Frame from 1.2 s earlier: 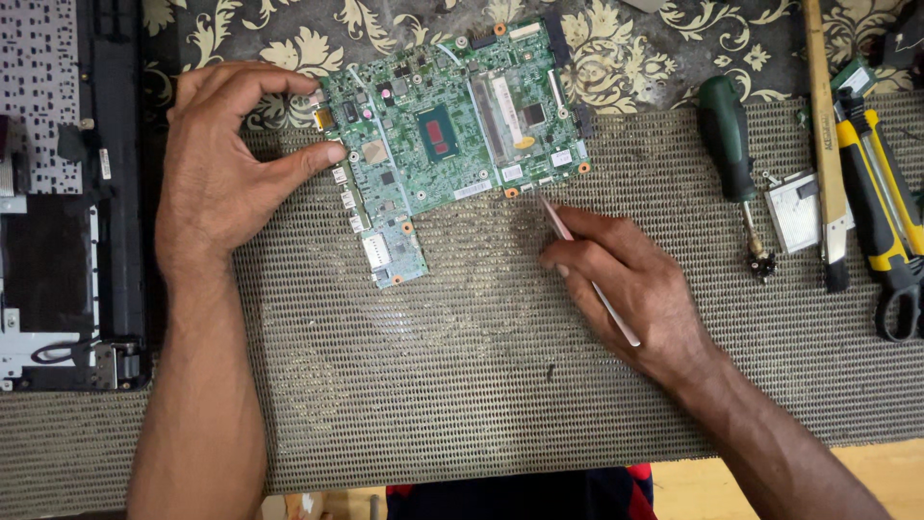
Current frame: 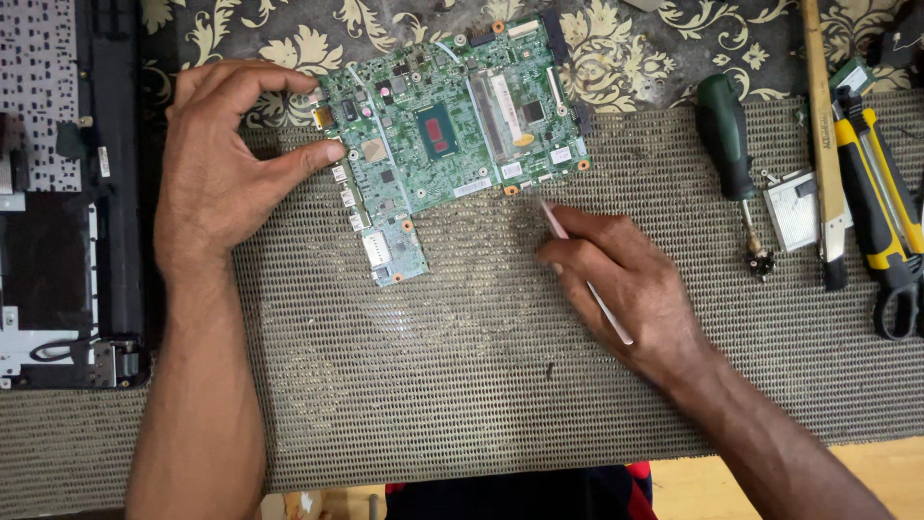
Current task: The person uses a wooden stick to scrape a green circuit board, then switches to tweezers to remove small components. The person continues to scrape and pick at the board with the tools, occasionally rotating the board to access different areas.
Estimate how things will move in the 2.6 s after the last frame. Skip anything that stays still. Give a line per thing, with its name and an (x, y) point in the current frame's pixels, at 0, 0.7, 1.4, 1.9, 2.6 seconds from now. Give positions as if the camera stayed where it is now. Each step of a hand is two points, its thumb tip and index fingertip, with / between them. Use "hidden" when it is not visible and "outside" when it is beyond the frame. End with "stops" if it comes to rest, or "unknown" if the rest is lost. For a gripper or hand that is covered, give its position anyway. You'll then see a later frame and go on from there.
metal tweezers: (586, 272) (587, 268) (661, 217) (634, 207) (575, 211)
right hand: (563, 263)/(542, 257) (560, 262)/(544, 255) (626, 357)/(630, 233) (632, 220)/(625, 181) (573, 218)/(574, 186)

